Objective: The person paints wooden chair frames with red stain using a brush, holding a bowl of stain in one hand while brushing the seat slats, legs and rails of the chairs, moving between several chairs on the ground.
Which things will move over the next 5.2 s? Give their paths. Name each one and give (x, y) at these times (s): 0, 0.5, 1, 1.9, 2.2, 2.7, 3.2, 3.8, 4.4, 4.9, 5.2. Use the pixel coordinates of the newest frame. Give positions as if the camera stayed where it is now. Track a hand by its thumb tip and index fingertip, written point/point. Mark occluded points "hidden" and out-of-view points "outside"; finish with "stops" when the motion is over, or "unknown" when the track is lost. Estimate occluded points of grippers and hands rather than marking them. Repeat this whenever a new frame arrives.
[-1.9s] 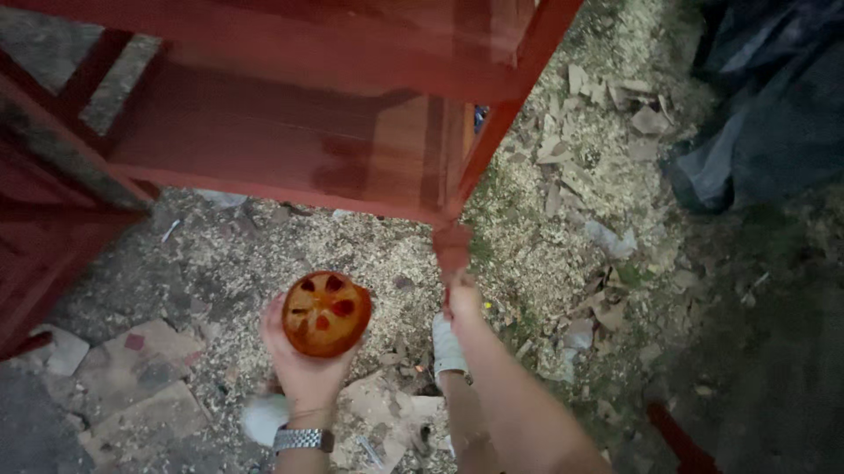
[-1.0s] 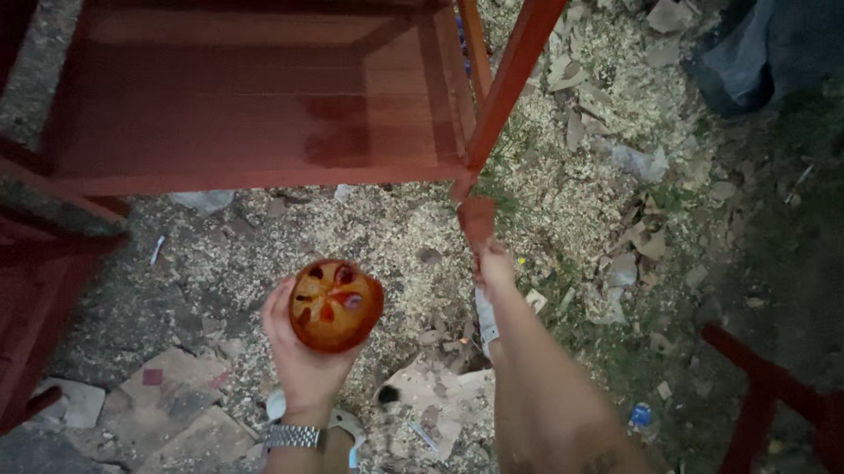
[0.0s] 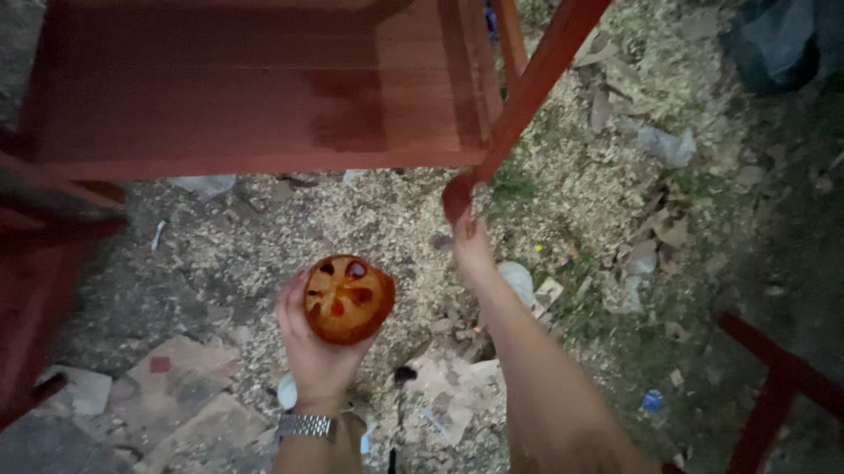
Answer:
cut plastic bottle cup of stain: (348, 300) (363, 252) (366, 253) (335, 239) (313, 238) (365, 183) (360, 168) (348, 157) (328, 139) (125, 155) (8, 216)
paintbrush with orange-tipped handle: (459, 213) (468, 196) (480, 201) (524, 116) (521, 112) (553, 97) (541, 63) (592, 84) (660, 15) (592, 67) (482, 33)
left hand: (377, 328)/(307, 273) (387, 283)/(320, 222) (389, 287)/(321, 223) (364, 280)/(277, 203) (342, 284)/(250, 190) (401, 236)/(302, 124) (394, 218)/(287, 113) (387, 220)/(270, 92) (375, 203)/(236, 81) (213, 218)/outside (108, 272)/outside
right hand: (462, 224)/(464, 221) (458, 202)/(462, 193) (472, 225)/(489, 200) (509, 138)/(527, 116) (504, 138)/(516, 123) (518, 138)/(560, 100) (508, 105)/(550, 72) (556, 122)/(598, 81) (622, 56)/(645, 21) (579, 78)/(588, 44) (448, 80)/(479, 34)

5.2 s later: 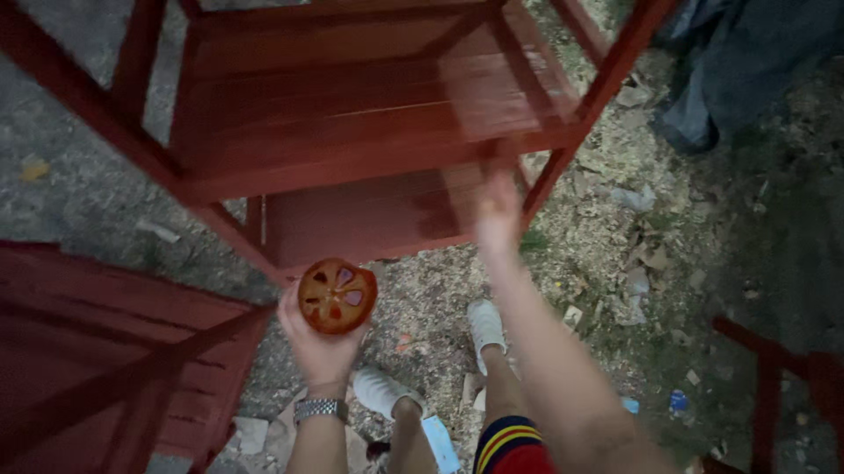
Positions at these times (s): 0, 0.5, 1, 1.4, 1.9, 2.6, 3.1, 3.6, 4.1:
cut plastic bottle cup of stain: (336, 296) (301, 306) (245, 325) (249, 324) (226, 360) (224, 367) (232, 363) (233, 335) (227, 290)
paintbrush with orange-tipped handle: (498, 178) (460, 190) (270, 228) (484, 185) (229, 213) (271, 250) (270, 246) (246, 240) (255, 241)
left hand: (367, 316)/(298, 281) (335, 323)/(262, 293) (290, 332)/(199, 318) (288, 332)/(198, 317) (269, 366)/(178, 360) (268, 369)/(181, 366) (273, 358)/(186, 371) (267, 326)/(202, 350) (265, 288)/(203, 305)
right hand: (484, 202)/(497, 178) (468, 202)/(469, 187) (297, 246)/(301, 221) (462, 211)/(479, 183) (245, 240)/(250, 218) (265, 256)/(271, 234) (262, 243)/(264, 234) (254, 246)/(253, 221) (265, 248)/(256, 230)

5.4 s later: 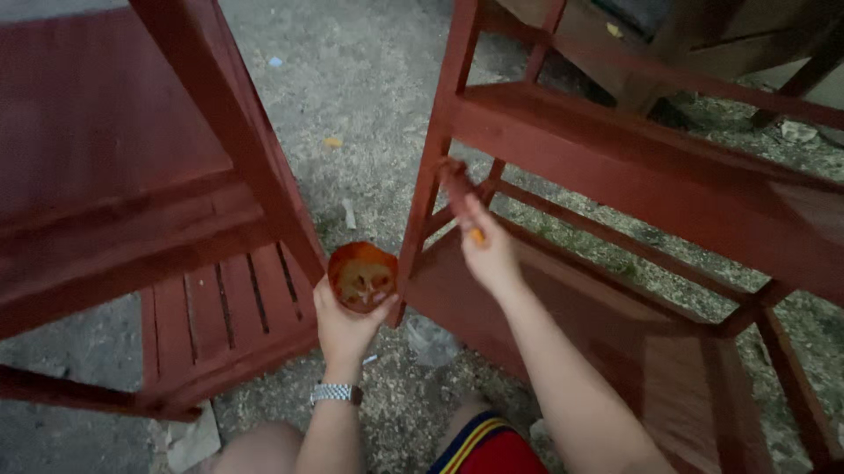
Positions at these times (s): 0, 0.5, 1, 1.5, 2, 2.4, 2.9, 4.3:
cut plastic bottle cup of stain: (363, 276) (367, 276) (360, 274) (350, 274) (344, 277) (356, 282) (365, 294) (373, 320)
paintbrush with orange-tipped handle: (460, 198) (458, 177) (458, 191) (465, 226) (442, 275) (430, 283) (420, 259) (455, 266)
left hand: (396, 298)/(338, 267) (396, 296)/(339, 267) (393, 296)/(337, 268) (383, 294)/(320, 266) (378, 301)/(314, 271) (381, 312)/(326, 273) (380, 326)/(337, 281) (382, 353)/(354, 302)
right hand: (462, 214)/(466, 178) (466, 222)/(472, 179) (452, 231)/(454, 184) (466, 251)/(465, 224) (451, 278)/(444, 254) (430, 279)/(434, 259) (424, 281)/(428, 244) (446, 290)/(446, 285)

